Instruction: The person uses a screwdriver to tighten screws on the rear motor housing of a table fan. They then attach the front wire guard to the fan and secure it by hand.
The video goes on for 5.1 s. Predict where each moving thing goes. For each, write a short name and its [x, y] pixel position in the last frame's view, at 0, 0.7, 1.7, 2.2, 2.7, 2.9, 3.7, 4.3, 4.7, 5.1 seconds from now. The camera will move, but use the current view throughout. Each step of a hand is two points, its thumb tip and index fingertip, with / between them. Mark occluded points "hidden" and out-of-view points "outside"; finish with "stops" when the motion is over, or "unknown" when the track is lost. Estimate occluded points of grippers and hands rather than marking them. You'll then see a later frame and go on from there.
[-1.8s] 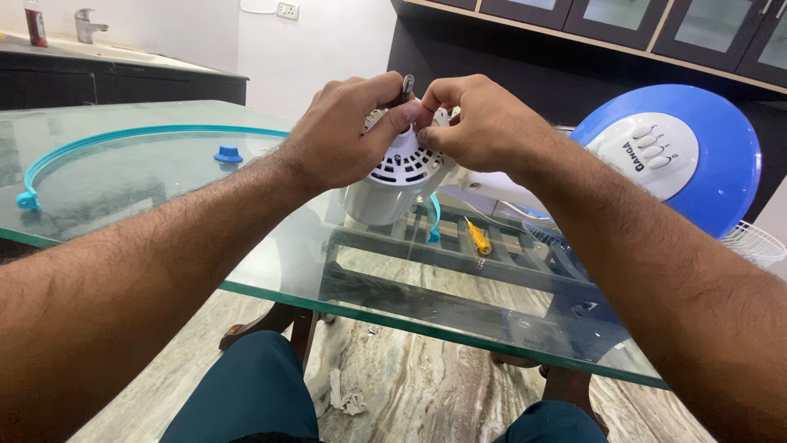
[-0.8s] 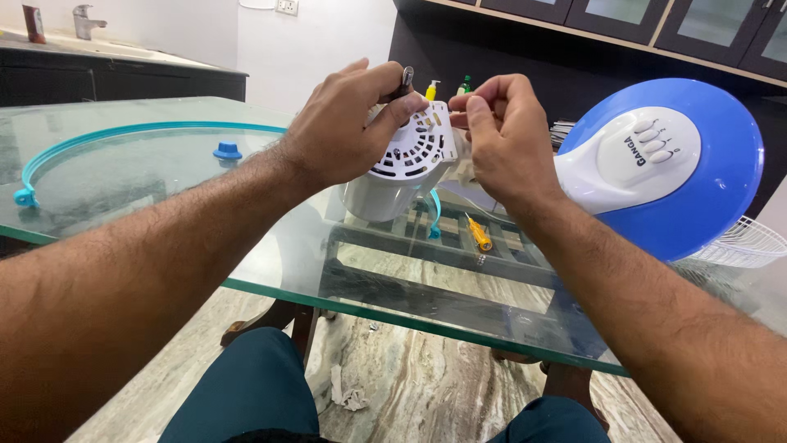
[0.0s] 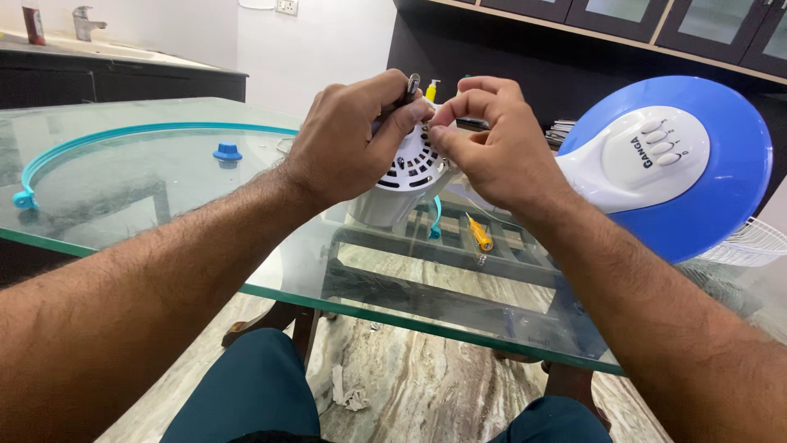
blue and white table fan: [578, 178] [540, 184] [527, 189] [526, 189] [523, 193] [524, 193] [525, 192] [528, 183] stops
yellow screwdriver: [478, 233] [478, 233] [478, 233] [478, 233] [478, 233] [478, 233] [478, 233] [478, 233] [478, 233] [508, 234]
left hand: [423, 109]/[404, 121] [425, 107]/[403, 120] [420, 99]/[405, 112] [417, 98]/[400, 115] [417, 99]/[399, 116] [418, 99]/[401, 116] [418, 100]/[396, 118] [416, 95]/[400, 114] [414, 86]/[402, 104] [412, 84]/[402, 102]
right hand: [434, 134]/[442, 132] [471, 85]/[468, 83] [431, 130]/[430, 120] [425, 131]/[428, 118] [431, 132]/[434, 125] [431, 132]/[434, 125] [428, 128]/[428, 118] [507, 92]/[495, 92] [473, 242]/[479, 223] [523, 242]/[518, 229]

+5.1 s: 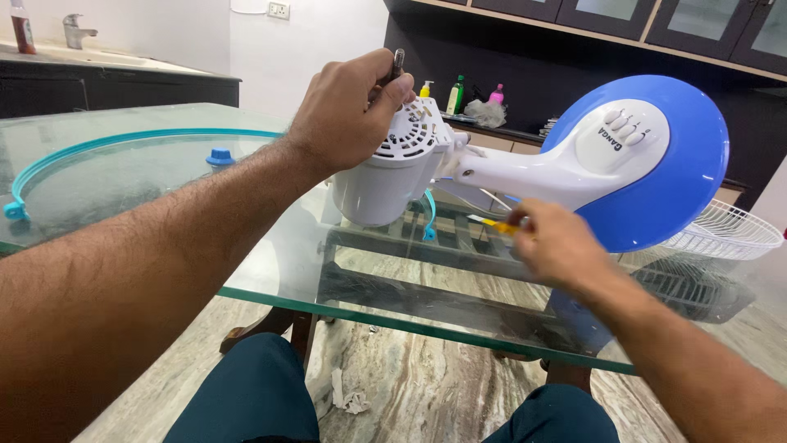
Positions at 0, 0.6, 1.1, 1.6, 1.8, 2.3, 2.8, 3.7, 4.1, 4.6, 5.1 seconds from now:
yellow screwdriver: [504, 226] [469, 43] [442, 56] [438, 56] [439, 57] [438, 57] [431, 53] [430, 54] [428, 50] [418, 55] [415, 55]
right hand: [520, 236]/[515, 222] outside/[488, 6] [467, 7]/[457, 18] [451, 11]/[455, 27] [451, 26]/[461, 29] [444, 30]/[455, 26] [429, 16]/[462, 47] [427, 24]/[454, 47] [421, 23]/[439, 41] [416, 18]/[416, 26] [411, 18]/[431, 43]

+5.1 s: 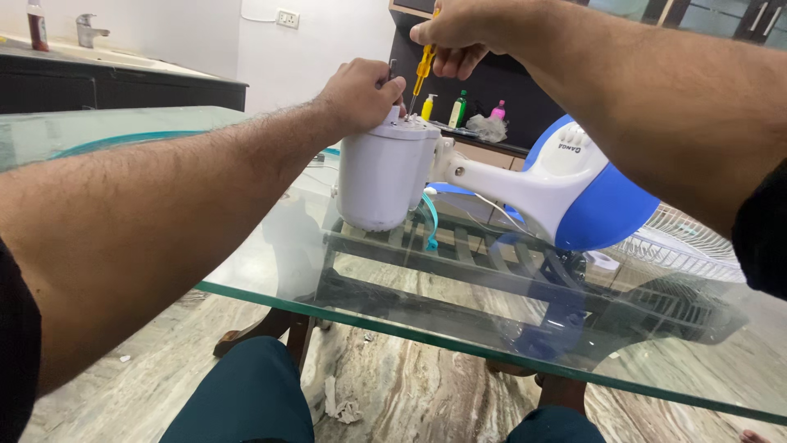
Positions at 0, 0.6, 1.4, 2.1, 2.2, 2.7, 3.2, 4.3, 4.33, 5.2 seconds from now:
right hand: [420, 31]/[439, 56] [424, 30]/[432, 44] [426, 42]/[449, 57] [421, 40]/[419, 42] [420, 38]/[420, 47] [418, 36]/[428, 45] [405, 40]/[423, 41] [428, 48]/[451, 65] [429, 48]/[443, 59] [418, 40]/[436, 50]

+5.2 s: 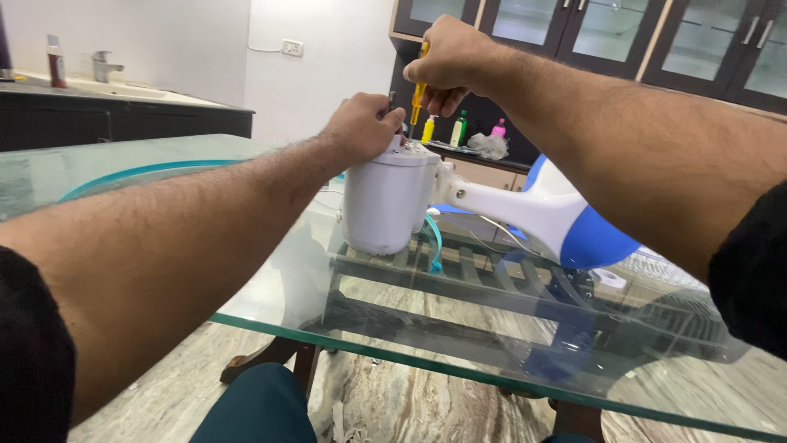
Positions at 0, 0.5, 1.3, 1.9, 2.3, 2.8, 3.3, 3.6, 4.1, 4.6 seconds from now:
left hand: [400, 113]/[392, 129] [418, 119]/[411, 116] [417, 118]/[407, 124] stops
right hand: [410, 71]/[428, 79] [408, 74]/[425, 89] [402, 60]/[424, 79] [425, 70]/[445, 85] [422, 66]/[429, 80] [414, 69]/[437, 86] [409, 75]/[438, 86] [408, 71]/[432, 82] [419, 69]/[436, 77] [409, 75]/[420, 77]

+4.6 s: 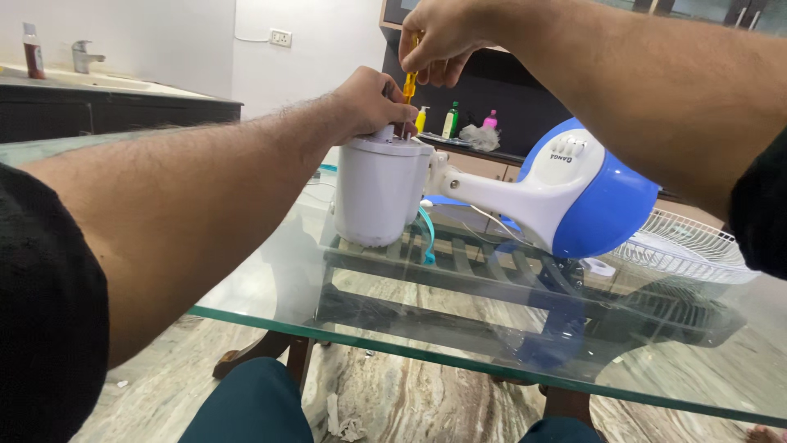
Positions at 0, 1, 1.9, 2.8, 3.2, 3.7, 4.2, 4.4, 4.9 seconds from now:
right hand: [407, 61]/[417, 63] [409, 69]/[419, 64] [401, 61]/[429, 72] [407, 54]/[430, 71] [413, 63]/[429, 67] [410, 65]/[435, 72] [407, 71]/[423, 72] [413, 74]/[427, 78] [413, 70]/[429, 80]

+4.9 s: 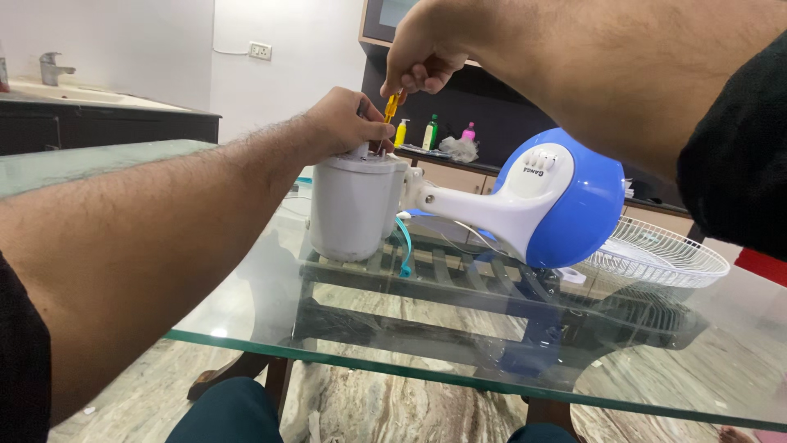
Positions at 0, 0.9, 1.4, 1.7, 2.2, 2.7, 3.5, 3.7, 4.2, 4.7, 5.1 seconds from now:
left hand: [390, 131]/[378, 133] [392, 130]/[379, 133] [391, 128]/[378, 132] [394, 130]/[380, 136] [390, 128]/[379, 133] [391, 127]/[378, 133] [389, 123]/[379, 129] [393, 124]/[381, 131] [384, 124]/[383, 124] [380, 117]/[384, 124] [392, 120]/[381, 130]

